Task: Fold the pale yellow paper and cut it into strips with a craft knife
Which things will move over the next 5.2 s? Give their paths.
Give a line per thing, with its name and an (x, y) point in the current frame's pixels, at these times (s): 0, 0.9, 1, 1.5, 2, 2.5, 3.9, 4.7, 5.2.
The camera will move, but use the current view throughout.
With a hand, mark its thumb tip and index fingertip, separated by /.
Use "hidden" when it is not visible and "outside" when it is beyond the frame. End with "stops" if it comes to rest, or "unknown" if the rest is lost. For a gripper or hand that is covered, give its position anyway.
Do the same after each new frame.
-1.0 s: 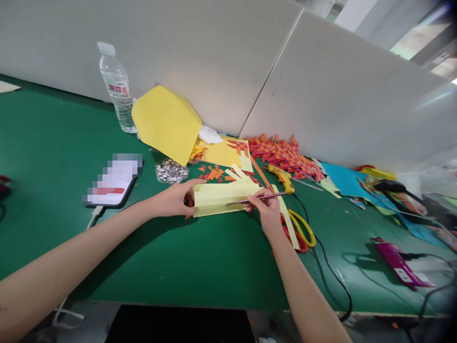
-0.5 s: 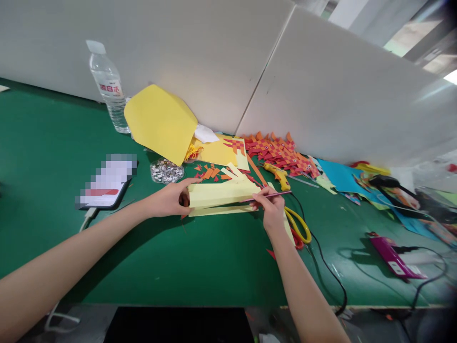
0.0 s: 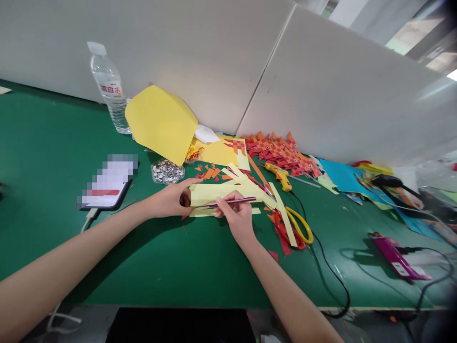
right hand: (217, 198)/(222, 205) (215, 200)/(220, 206) (216, 199)/(221, 205) (224, 197)/(229, 206) (219, 201)/(225, 208) (212, 200)/(217, 206) (211, 203)/(218, 209) (207, 204)/(214, 210) (207, 203)/(214, 209)

